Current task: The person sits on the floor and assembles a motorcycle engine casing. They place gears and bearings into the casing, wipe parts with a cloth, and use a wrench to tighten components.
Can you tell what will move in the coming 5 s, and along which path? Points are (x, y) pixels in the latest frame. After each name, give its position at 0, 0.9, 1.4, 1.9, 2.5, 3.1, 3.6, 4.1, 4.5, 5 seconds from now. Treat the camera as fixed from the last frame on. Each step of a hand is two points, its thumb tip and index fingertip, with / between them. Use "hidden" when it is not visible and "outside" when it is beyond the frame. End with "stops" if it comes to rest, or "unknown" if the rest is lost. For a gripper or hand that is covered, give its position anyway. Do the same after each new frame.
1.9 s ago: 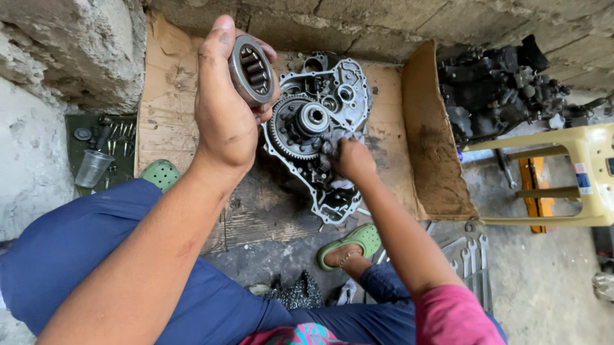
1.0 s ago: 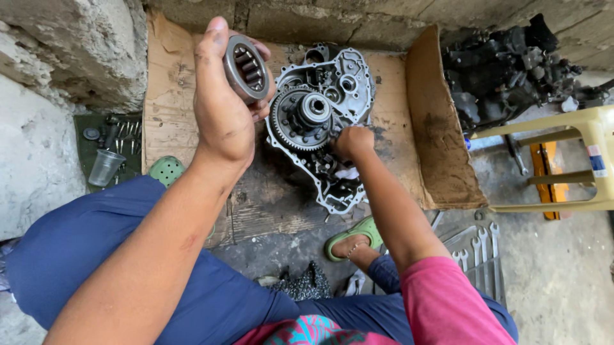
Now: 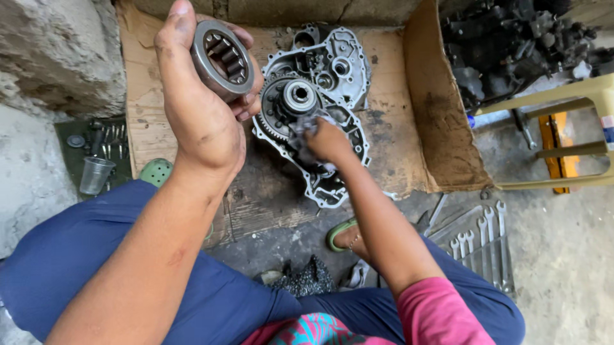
steel roller bearing: (223, 58) (168, 59) (210, 61) (277, 98) (326, 153) (328, 153) (357, 160) (392, 179) (392, 178) (375, 179)
stained grey-white cloth rag: (307, 139) (319, 138) (529, 90) (512, 153) (408, 161) stops
left hand: (174, 12)/(237, 46) (104, 7)/(185, 42) (169, 15)/(225, 54) (299, 76)/(286, 87) (344, 170)/(309, 139) (310, 156)/(310, 144) (332, 166)/(346, 157) (331, 158)/(347, 149) (331, 159)/(347, 150) (353, 176)/(359, 162)
right hand: (307, 130)/(318, 123) (319, 133)/(318, 119) (587, 70)/(568, 57) (532, 147)/(565, 134) (334, 170)/(334, 131) (318, 165)/(335, 130) (350, 184)/(358, 141) (429, 190)/(362, 171) (427, 193)/(362, 168) (354, 198)/(397, 147)

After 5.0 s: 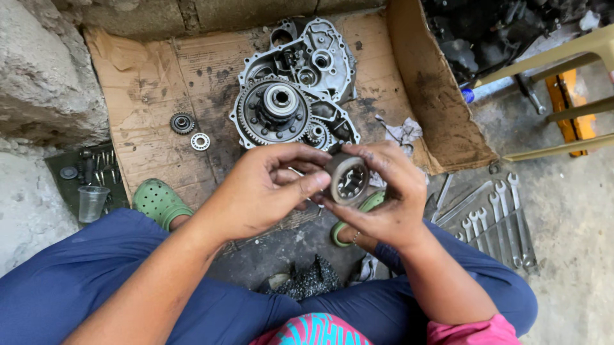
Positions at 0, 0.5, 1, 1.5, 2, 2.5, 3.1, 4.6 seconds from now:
steel roller bearing: (347, 179) (382, 129) (390, 113) (347, 146) (320, 148) (323, 141) (367, 154) (315, 146)
left hand: (324, 180)/(331, 163) (373, 179)/(360, 110) (295, 115)/(297, 82) (324, 167)/(322, 157) (304, 161)/(306, 148) (305, 153)/(311, 142) (314, 136)/(325, 128) (291, 165)/(289, 158)
right hand: (330, 201)/(361, 145) (377, 150)/(403, 104) (373, 137)/(400, 98) (342, 164)/(354, 134) (320, 157)/(325, 121) (324, 160)/(324, 118) (397, 140)/(340, 159) (324, 159)/(310, 134)

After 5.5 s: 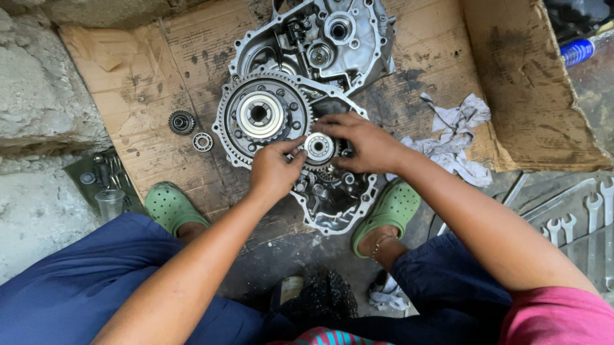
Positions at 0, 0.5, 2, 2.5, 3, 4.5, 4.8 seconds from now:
steel roller bearing: (319, 147) (318, 144) (331, 133) (326, 137) (316, 134) hidden hidden
left hand: (305, 155)/(304, 140) (299, 156)/(301, 143) outside outside outside outside outside
right hand: (335, 165)/(313, 127) (354, 152)/(333, 134) (341, 140)/(359, 115) (339, 148)/(321, 98) (325, 142)/(328, 108) (321, 129)/(355, 108) (320, 123)/(358, 115)

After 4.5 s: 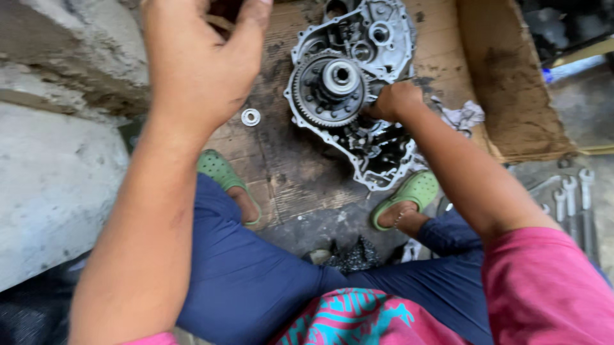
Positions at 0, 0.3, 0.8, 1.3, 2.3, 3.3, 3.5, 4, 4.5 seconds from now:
small metal spacer ring: hidden hidden hidden hidden hidden hidden (240, 82) (416, 79) (472, 93)
left hand: outside/(257, 3) outside/(254, 5) (195, 30)/(189, 33) (139, 38)/(139, 35) (252, 132)/(247, 124) (243, 99)/(244, 104) (230, 82)/(244, 79) (402, 71)/(419, 86) (455, 96)/(456, 92)
right hand: (362, 115)/(388, 102) (362, 110)/(390, 107) (368, 117)/(394, 105) (368, 119)/(389, 98) (394, 106)/(400, 110) (385, 113)/(391, 117) (379, 105)/(384, 107) (501, 89)/(505, 70) (481, 121)/(520, 75)

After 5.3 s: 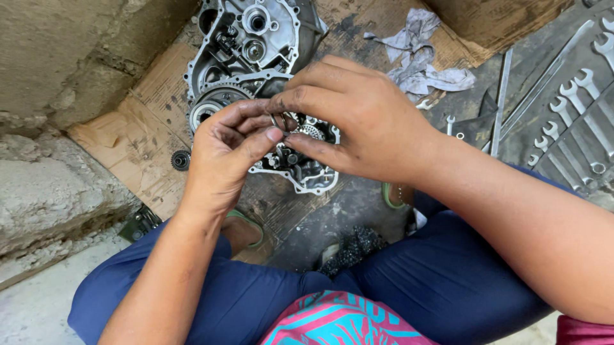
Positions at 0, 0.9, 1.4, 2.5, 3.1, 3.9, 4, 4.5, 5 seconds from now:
small metal spacer ring: (279, 122) (300, 125) (304, 127) (313, 119) (311, 123) (305, 149) (301, 148) (304, 150) (294, 158)
left hand: (277, 133)/(279, 106) (290, 128)/(293, 128) (294, 131)/(296, 130) (212, 101)/(221, 98) (177, 130)/(189, 122) (205, 129)/(214, 127) (206, 130)/(214, 126) (195, 135)/(203, 131) (195, 126)/(203, 121)
right hand: (290, 143)/(277, 105) (308, 119)/(309, 116) (313, 127)/(313, 122) (321, 131)/(319, 113) (308, 133)/(318, 119) (308, 162)/(306, 141) (305, 158)/(302, 137) (306, 160)/(302, 140) (301, 167)/(293, 146)

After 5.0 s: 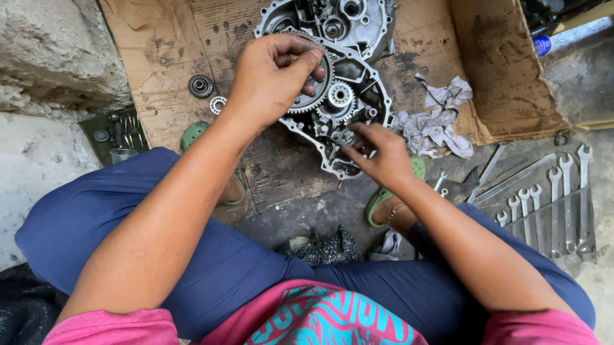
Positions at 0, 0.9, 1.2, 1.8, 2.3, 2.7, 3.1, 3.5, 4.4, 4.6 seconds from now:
small metal spacer ring: (347, 137) (372, 111) (368, 116) (356, 121) (353, 122) (354, 122) (353, 122) (353, 122) (363, 117) (382, 106)
left hand: (317, 53)/(322, 54) (311, 58)/(316, 59) (307, 57)/(312, 57) (320, 69)/(324, 69) (312, 68)/(315, 69) (314, 64)/(317, 66) (312, 69)/(315, 68) (311, 70)/(315, 71) (321, 64)/(325, 65) (340, 69)/(342, 71)
right hand: (348, 148)/(353, 126) (370, 126)/(380, 102) (368, 130)/(373, 106) (356, 133)/(360, 117) (353, 133)/(355, 115) (357, 134)/(364, 124) (357, 133)/(363, 122) (357, 133)/(358, 122) (364, 129)/(369, 107) (381, 122)/(389, 97)

